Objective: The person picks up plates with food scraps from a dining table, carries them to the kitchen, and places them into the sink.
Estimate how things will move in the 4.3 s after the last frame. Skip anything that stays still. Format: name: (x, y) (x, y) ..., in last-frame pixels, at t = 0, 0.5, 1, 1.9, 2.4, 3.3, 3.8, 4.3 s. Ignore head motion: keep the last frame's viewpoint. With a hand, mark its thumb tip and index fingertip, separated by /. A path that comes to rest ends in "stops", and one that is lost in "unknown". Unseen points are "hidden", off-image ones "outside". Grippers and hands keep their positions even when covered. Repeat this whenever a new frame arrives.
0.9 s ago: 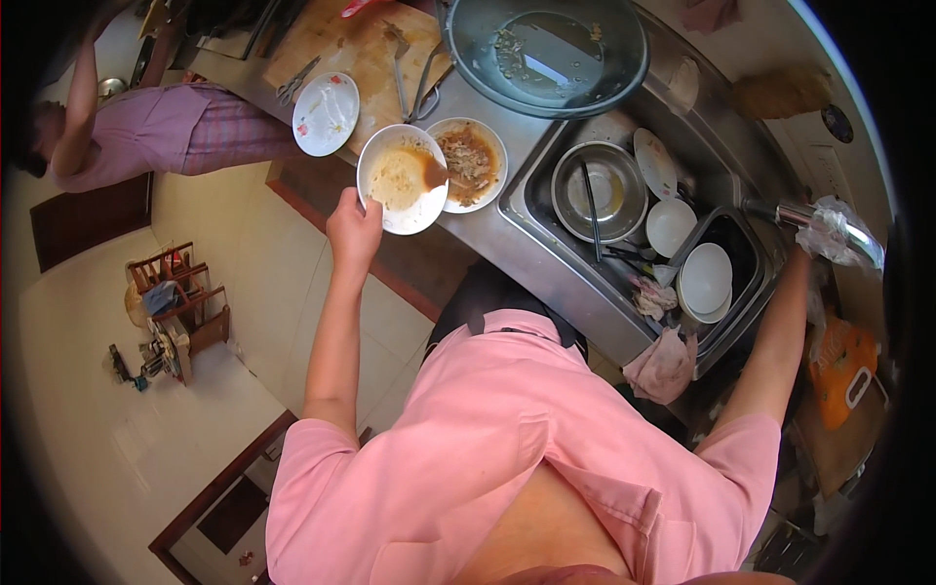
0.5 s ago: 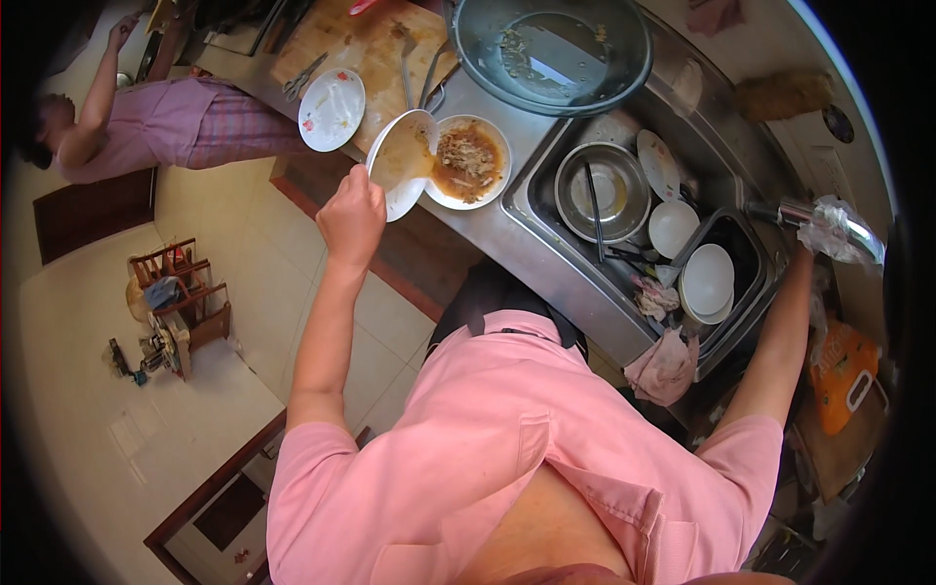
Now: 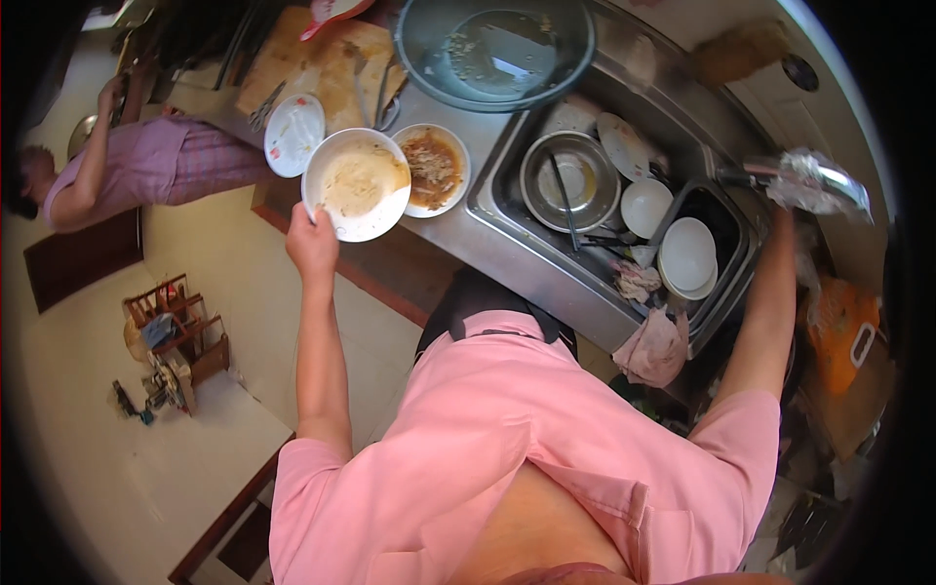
white bowl with sauce residue: (355, 184) (569, 174) (621, 161) (628, 175) (623, 167) (519, 175) (484, 155) (487, 141)
left hand: (317, 209)/(314, 201) (524, 176)/(526, 173) (580, 156)/(582, 156) (588, 168)/(589, 168) (581, 166)/(583, 166) (441, 164)/(448, 162) (386, 219)/(397, 215) (389, 217)/(400, 214)

